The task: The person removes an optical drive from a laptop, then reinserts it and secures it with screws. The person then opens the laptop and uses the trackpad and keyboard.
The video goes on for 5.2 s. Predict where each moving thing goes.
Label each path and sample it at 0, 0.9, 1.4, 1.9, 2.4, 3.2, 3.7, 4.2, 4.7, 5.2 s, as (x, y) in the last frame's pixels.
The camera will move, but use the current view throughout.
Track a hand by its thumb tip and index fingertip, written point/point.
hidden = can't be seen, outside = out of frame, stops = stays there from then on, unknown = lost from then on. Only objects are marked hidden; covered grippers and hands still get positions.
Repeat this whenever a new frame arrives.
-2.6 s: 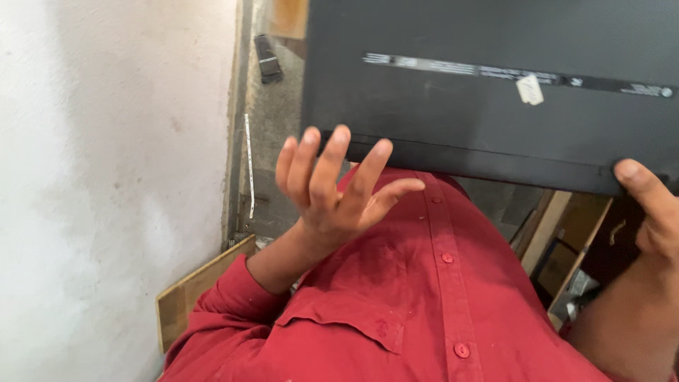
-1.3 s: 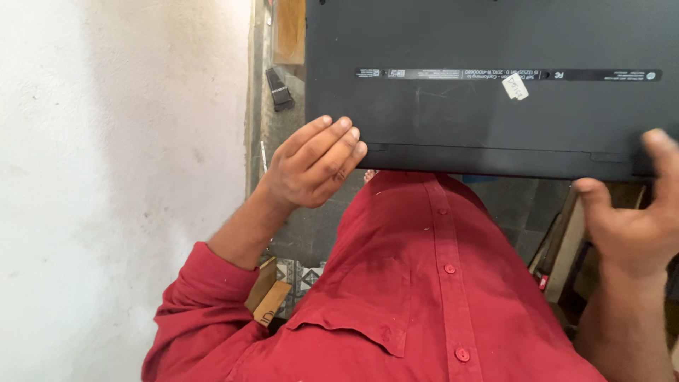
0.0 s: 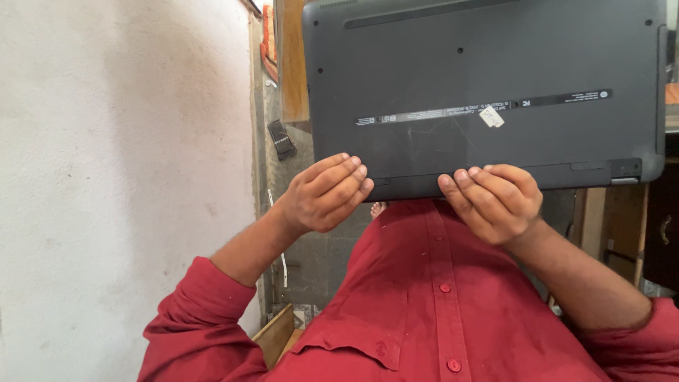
black HP laptop: (486, 90) (478, 100) (455, 107) (461, 107) (455, 108) (483, 111) (474, 108) (465, 123) (470, 126) (454, 122)
long black laptop battery: (488, 180) (488, 183) (468, 186) (472, 186) (467, 185) (494, 192) (489, 206) (484, 215) (484, 208) (499, 197)
left hand: (365, 182)/(368, 181) (364, 186)/(372, 184) (351, 183)/(352, 191) (346, 182)/(351, 190) (344, 180)/(344, 192) (370, 183)/(370, 187) (372, 191)/(380, 184) (357, 184)/(368, 184) (359, 211)/(333, 183) (386, 224)/(329, 167)
right hand: (449, 176)/(441, 177) (395, 192)/(394, 173) (543, 181)/(548, 163) (546, 177)/(545, 168) (526, 179)/(518, 167) (421, 191)/(416, 178) (415, 211)/(409, 209) (408, 213)/(401, 216) (409, 212)/(398, 206) (416, 197)/(409, 193)

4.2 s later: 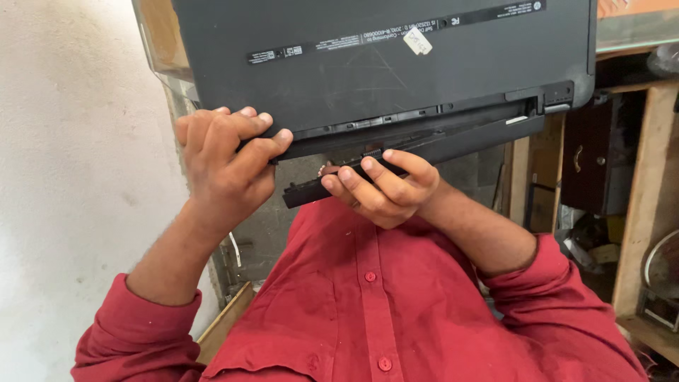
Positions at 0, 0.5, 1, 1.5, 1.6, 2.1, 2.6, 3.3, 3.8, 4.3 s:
black HP laptop: (387, 53) (392, 51) (360, 48) (359, 52) (380, 48) (381, 32) (398, 8) outside outside outside
long black laptop battery: (416, 159) (415, 151) (429, 136) (425, 127) (430, 126) (408, 135) (412, 128) outside hidden hidden
left hand: (272, 140)/(284, 138) (278, 172)/(231, 139) (312, 183)/(225, 119) (315, 164)/(253, 119) (319, 165)/(264, 120) (320, 168)/(257, 107) (284, 150)/(263, 114) outside outside outside
right hand: (336, 168)/(326, 171) (336, 165)/(321, 160) (342, 148)/(333, 143) (339, 153)/(338, 131) (356, 163)/(359, 128) (492, 134)/(582, 41) (512, 106)/(571, 52) outside outside outside

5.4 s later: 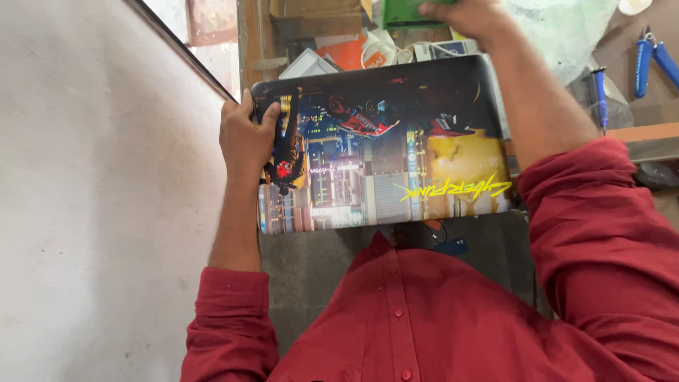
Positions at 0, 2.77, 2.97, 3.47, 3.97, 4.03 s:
black HP laptop: (380, 143) (375, 120) (375, 120) (387, 113) (376, 115) (377, 113)
left hand: (278, 102)/(247, 86) (365, 293)/(368, 265) (349, 261)/(338, 255) (287, 111)/(280, 93) (290, 115)/(275, 95) (291, 118)/(276, 96)

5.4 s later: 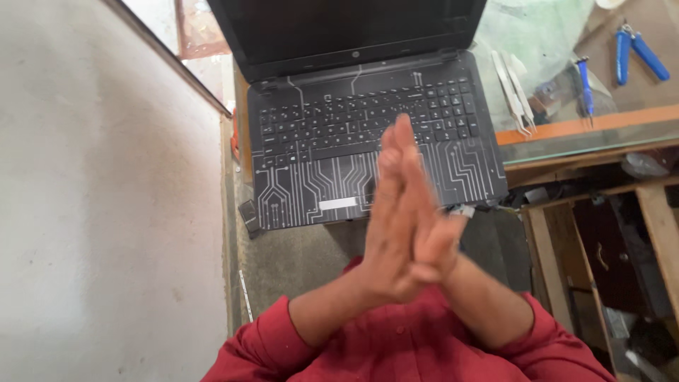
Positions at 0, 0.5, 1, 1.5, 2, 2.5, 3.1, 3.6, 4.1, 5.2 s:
left hand: (426, 265)/(409, 183) (363, 187)/(338, 172) (368, 182)/(352, 167) (375, 179)/(358, 164) (378, 176)/(361, 174) (377, 175)/(361, 174) (378, 175)/(360, 176) (378, 173)/(361, 175) (378, 173)/(360, 175) (369, 179)/(356, 170)
right hand: (433, 236)/(400, 175) (385, 183)/(397, 172) (391, 175)/(396, 159) (396, 175)/(402, 165) (403, 171)/(407, 167) (405, 169)/(409, 165) (404, 170)/(408, 166) (404, 169)/(409, 166) (403, 169)/(409, 165) (392, 177)/(399, 163)

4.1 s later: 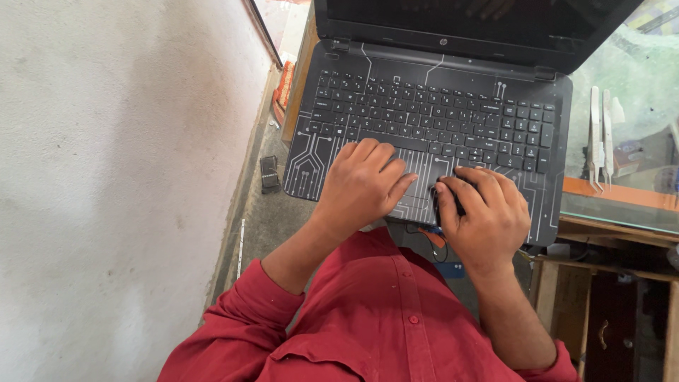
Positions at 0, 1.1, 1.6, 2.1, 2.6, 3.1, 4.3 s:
right hand: (442, 182)/(449, 181) (428, 188)/(440, 176) (429, 189)/(439, 183) (436, 186)/(445, 184) stops

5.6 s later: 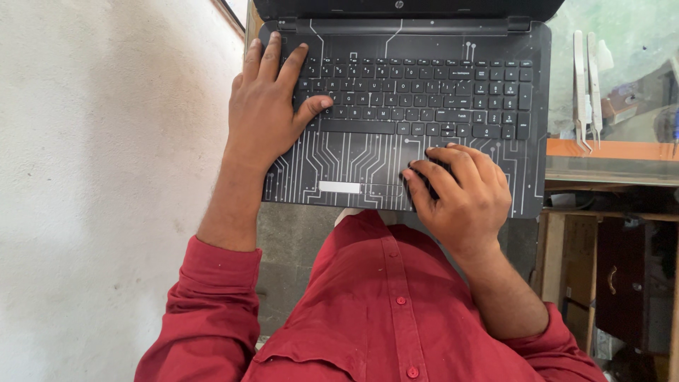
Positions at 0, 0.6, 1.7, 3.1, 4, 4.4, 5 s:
left hand: (333, 102)/(301, 47) (393, 191)/(376, 117) (395, 179)/(384, 136) (394, 179)/(383, 137) (444, 221)/(458, 179) (462, 190)/(487, 164) (464, 193)/(484, 164)
right hand: (408, 168)/(420, 165) (408, 167)/(420, 163) (425, 212)/(450, 171) (491, 199)/(484, 179) (486, 202)/(481, 180) (552, 280)/(581, 275) outside

